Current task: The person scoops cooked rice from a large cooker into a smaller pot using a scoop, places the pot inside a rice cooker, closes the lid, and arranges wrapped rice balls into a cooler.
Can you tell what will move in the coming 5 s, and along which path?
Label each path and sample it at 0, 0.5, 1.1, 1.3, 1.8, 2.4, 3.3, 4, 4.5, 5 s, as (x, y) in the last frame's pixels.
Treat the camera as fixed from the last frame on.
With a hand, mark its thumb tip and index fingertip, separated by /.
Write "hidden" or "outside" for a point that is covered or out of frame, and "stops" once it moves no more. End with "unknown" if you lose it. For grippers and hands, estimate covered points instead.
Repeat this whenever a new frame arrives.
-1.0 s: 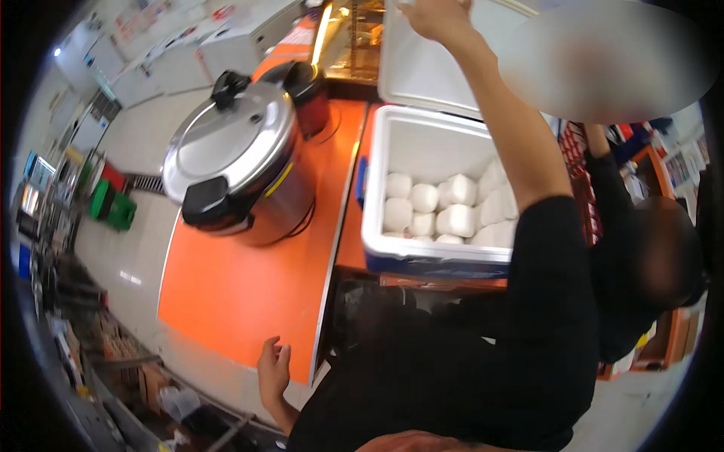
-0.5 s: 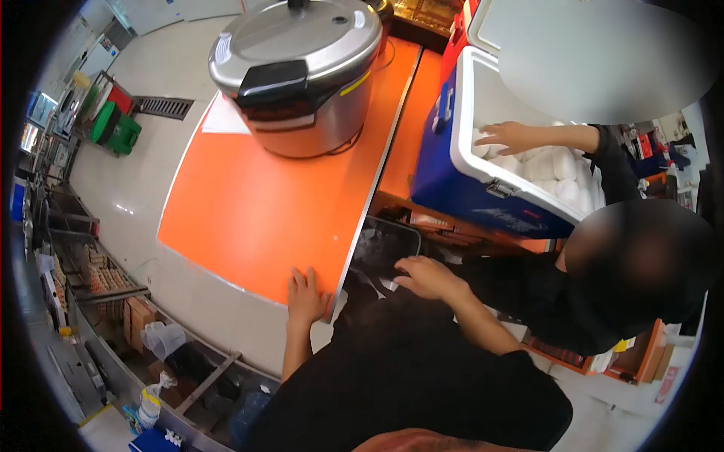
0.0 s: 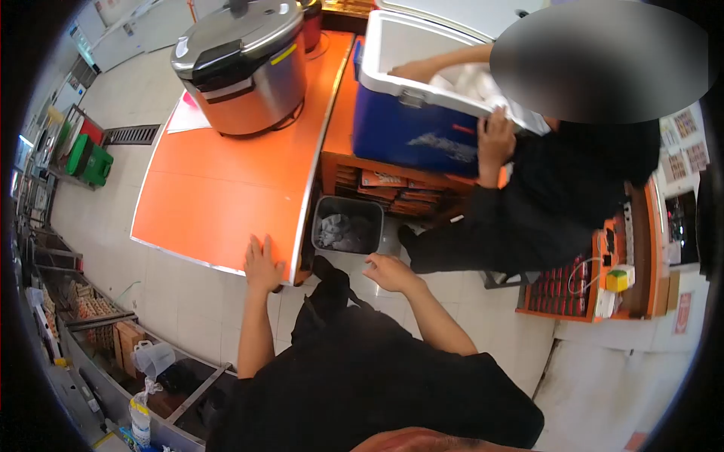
left hand: (283, 264)/(265, 236) (300, 276)/(268, 243) stops
right hand: (367, 273)/(370, 263) (408, 381)/(408, 383) (400, 379)/(397, 378) (396, 379)/(393, 376) (398, 381)/(398, 378) (395, 372)/(394, 369) stops

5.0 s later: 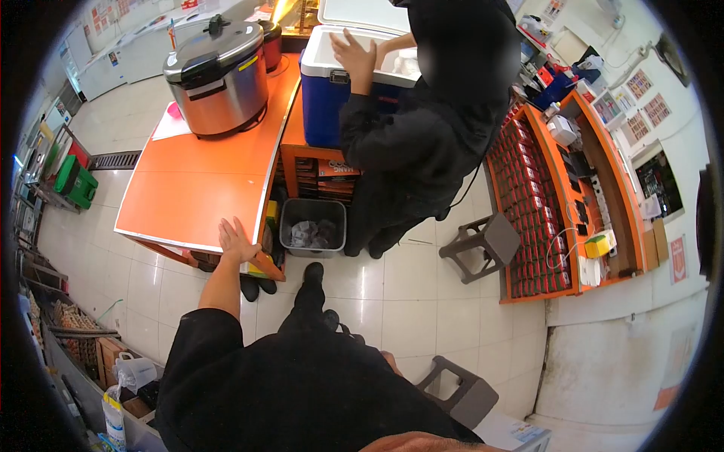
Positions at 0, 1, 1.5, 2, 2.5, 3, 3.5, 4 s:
left hand: (259, 247)/(233, 217) (259, 251)/(234, 218) (257, 243)/(232, 222) (217, 371)/(213, 373) (208, 396)/(217, 406) (117, 330)/(121, 335) (87, 257)/(88, 260) (91, 171)/(91, 173)
right hand: (370, 357)/(371, 357) (364, 363)/(365, 362) (368, 364)/(368, 364) (362, 353)/(363, 347) (287, 324)/(289, 320) (122, 291)/(127, 291) (95, 207)/(97, 207) (120, 141)/(123, 140)

